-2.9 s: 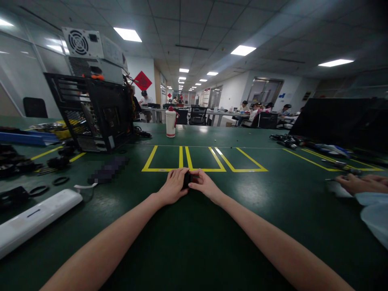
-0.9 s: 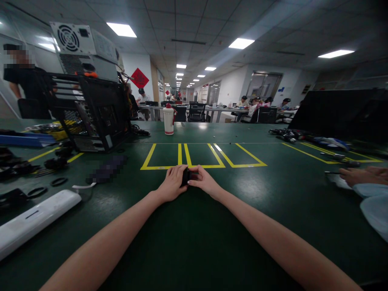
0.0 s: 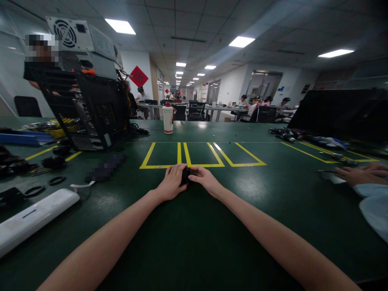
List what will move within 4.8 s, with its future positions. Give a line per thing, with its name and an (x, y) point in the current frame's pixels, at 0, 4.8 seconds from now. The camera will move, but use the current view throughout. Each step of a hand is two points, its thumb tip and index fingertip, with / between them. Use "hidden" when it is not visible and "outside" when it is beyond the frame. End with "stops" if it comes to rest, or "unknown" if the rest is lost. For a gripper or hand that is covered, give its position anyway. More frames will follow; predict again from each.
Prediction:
right hand: (190, 178)/(190, 169) (293, 212)/(291, 202)

